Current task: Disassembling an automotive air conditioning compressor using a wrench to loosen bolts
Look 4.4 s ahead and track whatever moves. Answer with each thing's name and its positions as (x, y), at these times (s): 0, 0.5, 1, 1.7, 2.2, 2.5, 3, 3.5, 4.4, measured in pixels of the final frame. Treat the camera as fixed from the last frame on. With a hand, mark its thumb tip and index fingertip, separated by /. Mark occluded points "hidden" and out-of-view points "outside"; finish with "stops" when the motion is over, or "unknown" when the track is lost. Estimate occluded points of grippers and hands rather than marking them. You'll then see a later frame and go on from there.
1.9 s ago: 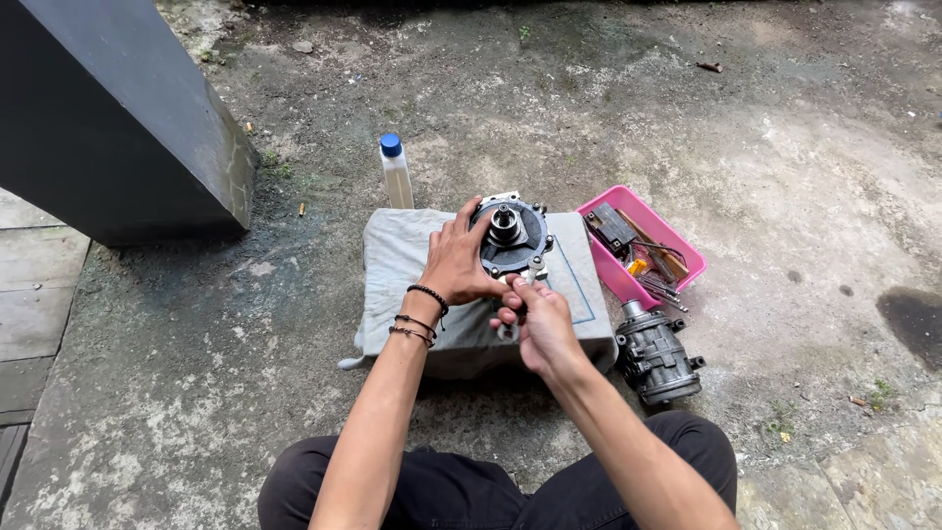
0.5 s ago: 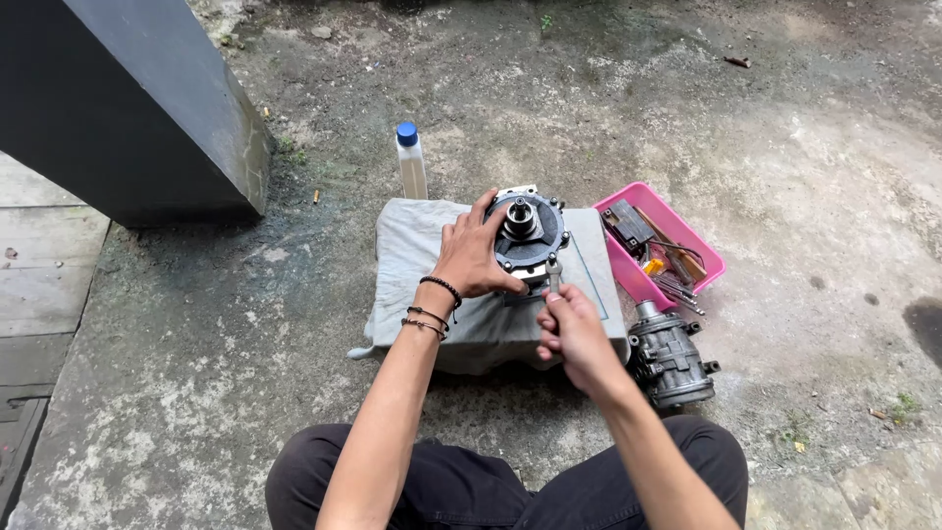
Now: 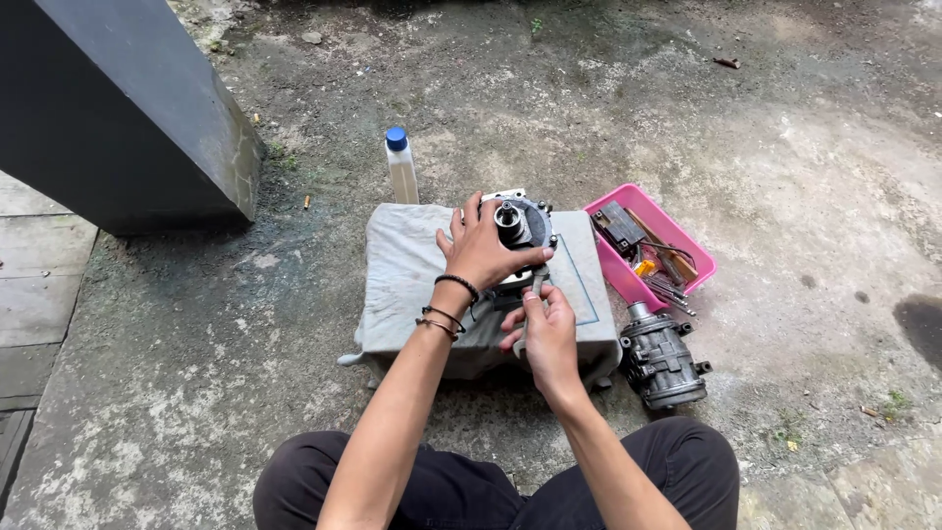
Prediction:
silver open-end wrench: (533, 302) (533, 289) (552, 292) (572, 249) (568, 290) (540, 288) (533, 287) (563, 279) (573, 287)
left hand: (554, 252)/(503, 202) (529, 243)/(509, 209) (528, 240)/(508, 208) (529, 243)/(511, 205) (535, 289)/(507, 192) (525, 289)/(508, 194) (527, 290)/(509, 195) (522, 289)/(508, 193) (520, 286)/(507, 195)
right hand: (530, 293)/(526, 290) (530, 285)/(524, 282) (549, 283)/(537, 292) (581, 253)/(587, 260) (558, 297)/(563, 312) (539, 292)/(528, 300) (529, 284)/(522, 288) (563, 277)/(566, 289) (577, 288)/(571, 294)

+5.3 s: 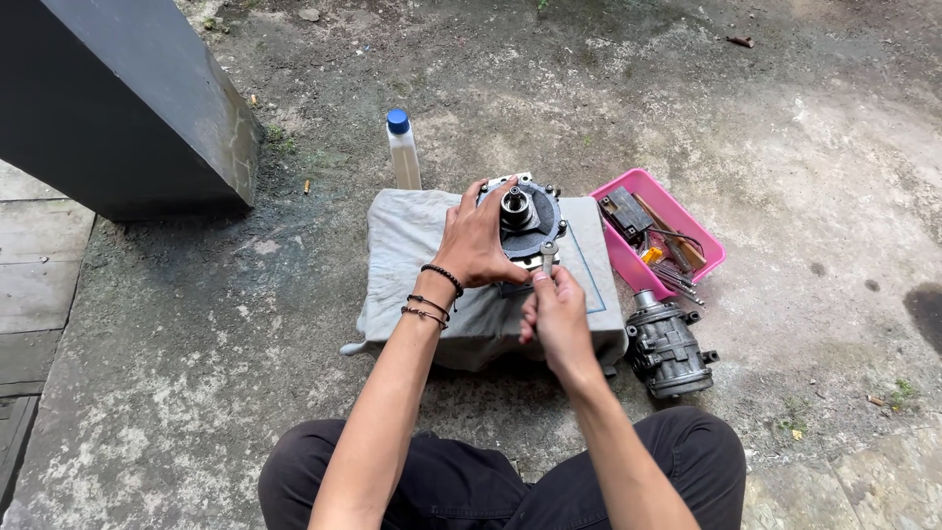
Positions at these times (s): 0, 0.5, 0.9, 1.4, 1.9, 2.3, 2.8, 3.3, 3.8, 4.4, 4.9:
silver open-end wrench: (546, 275) (584, 239) (578, 229) (583, 273) (550, 280) (568, 277) (575, 224) (592, 258) (556, 286) (554, 283) (588, 248)
right hand: (542, 271)/(533, 273) (594, 239)/(605, 250) (588, 230)/(595, 231) (586, 282)/(579, 284) (549, 284)/(541, 284) (571, 274)/(566, 285) (579, 220)/(590, 213) (612, 260)/(595, 247) (558, 302)/(549, 286) (552, 293)/(543, 276) (599, 246)/(595, 252)

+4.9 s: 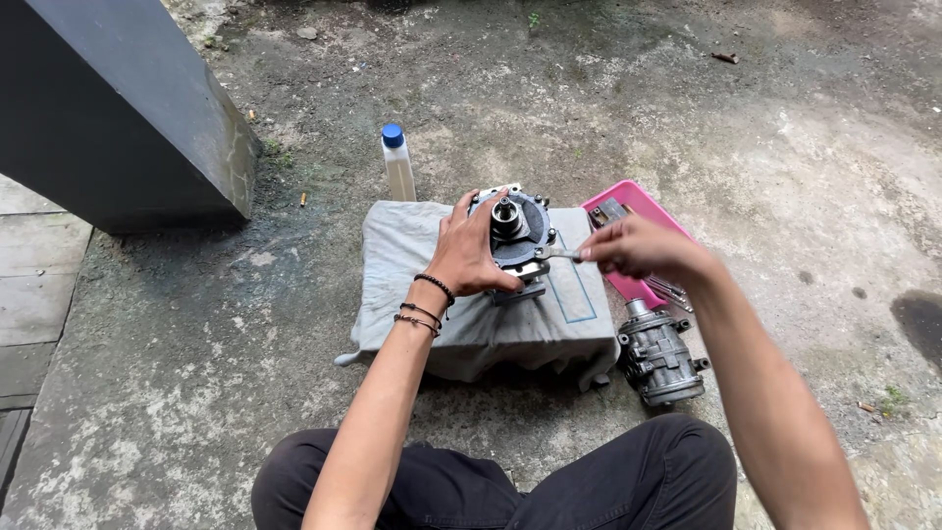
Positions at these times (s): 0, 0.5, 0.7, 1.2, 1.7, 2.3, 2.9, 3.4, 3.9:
silver open-end wrench: (574, 255) (565, 230) (568, 233) (544, 291) (530, 281) (533, 282) (571, 237) (579, 232) (560, 289)
right hand: (585, 253)/(581, 259) (575, 226)/(572, 229) (581, 231)/(574, 238) (547, 296)/(544, 291) (531, 283)/(530, 279) (529, 284)/(528, 280) (577, 236)/(582, 238) (594, 227)/(591, 233) (573, 295)/(555, 297)

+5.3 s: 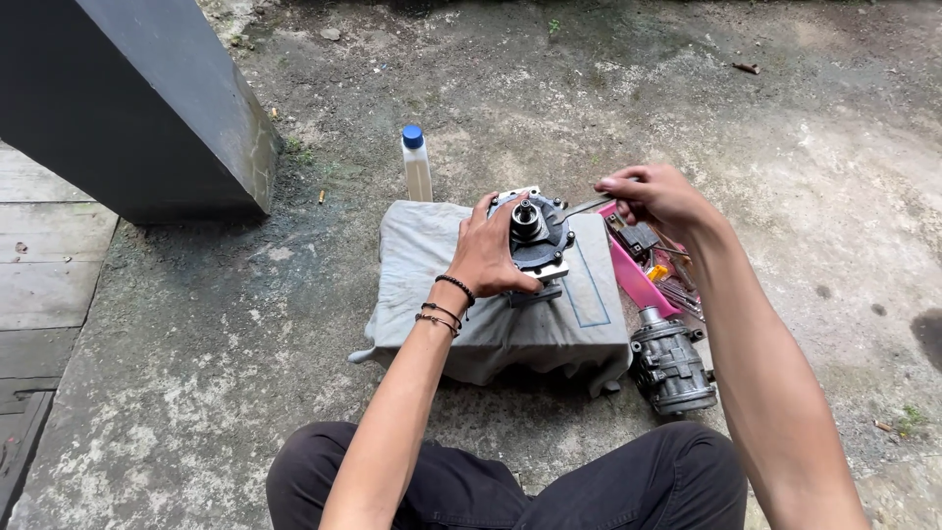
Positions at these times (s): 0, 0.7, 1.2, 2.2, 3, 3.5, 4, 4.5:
silver open-end wrench: (592, 203) (571, 295) (581, 281) (613, 223) (587, 289) (578, 290) (581, 281) (584, 233)
right hand: (602, 181)/(605, 184) (575, 315)/(575, 293) (587, 289)/(577, 272) (635, 231)/(625, 224) (596, 302)/(590, 293) (586, 303)/(572, 305) (588, 290)/(575, 278) (593, 232)/(596, 228)

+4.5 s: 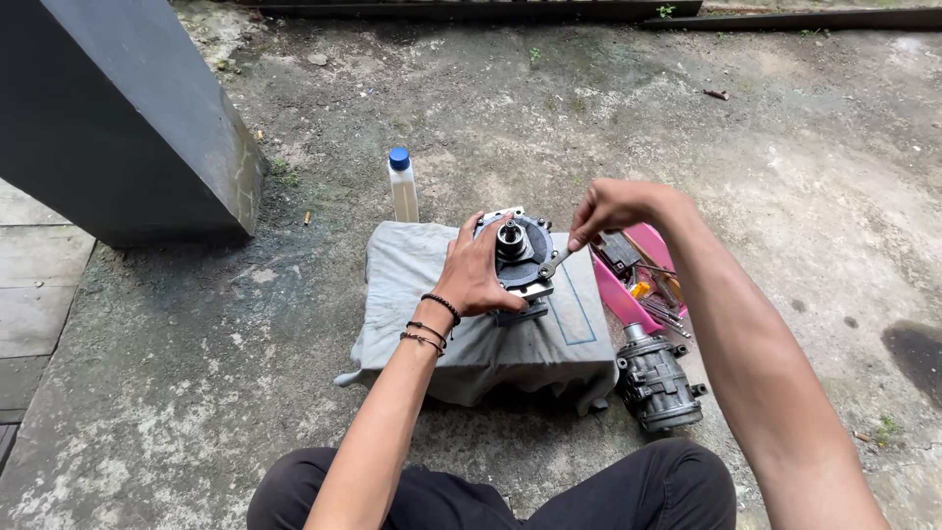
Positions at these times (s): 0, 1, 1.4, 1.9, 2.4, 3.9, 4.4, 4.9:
silver open-end wrench: (565, 253) (570, 305) (570, 304) (558, 306) (572, 280) (566, 310) (557, 301) (572, 283)
left hand: (523, 305)/(510, 216) (542, 285)/(547, 269) (540, 283)/(544, 268) (538, 289)/(540, 271) (542, 286)/(541, 270) (541, 289)/(543, 267) (542, 288)/(545, 268) (549, 278)/(553, 255)
right hand: (574, 252)/(577, 248) (582, 309)/(574, 308) (580, 307)/(571, 311) (561, 313)/(546, 322) (585, 286)/(582, 298) (577, 314)/(570, 320) (560, 307)/(546, 317) (569, 298)/(568, 296)

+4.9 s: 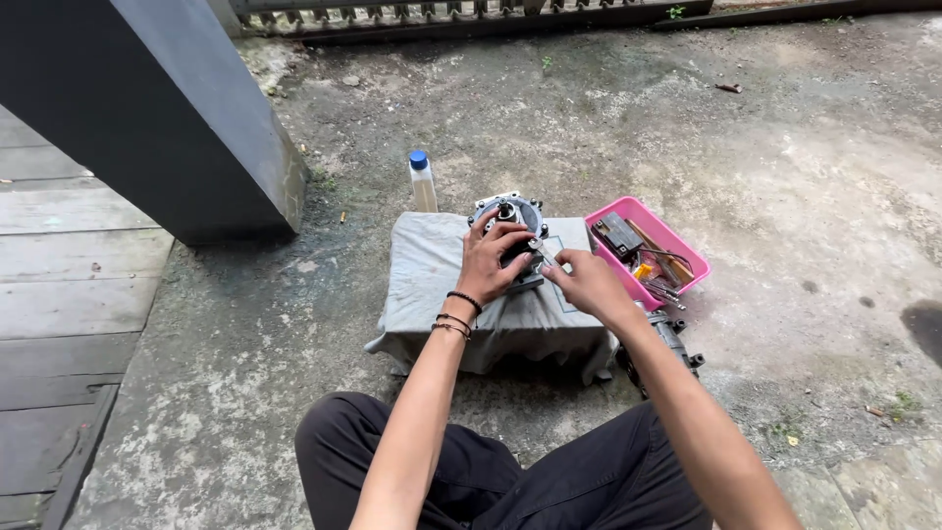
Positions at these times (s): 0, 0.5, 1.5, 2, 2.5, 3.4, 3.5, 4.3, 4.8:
silver open-end wrench: (552, 262) (558, 266) (561, 272) (545, 275) (542, 275) (558, 242) (550, 234) (545, 280) (538, 275)
left hand: (532, 257)/(535, 237) (528, 287)/(531, 267) (528, 269)/(532, 247) stops
right hand: (549, 273)/(550, 274) (566, 270)/(570, 266) (565, 280)/(561, 281) (549, 283)/(542, 282) (542, 281)/(536, 280) (568, 239)/(569, 236) (557, 232)/(561, 225) (547, 285)/(540, 297) (535, 280)/(526, 295)

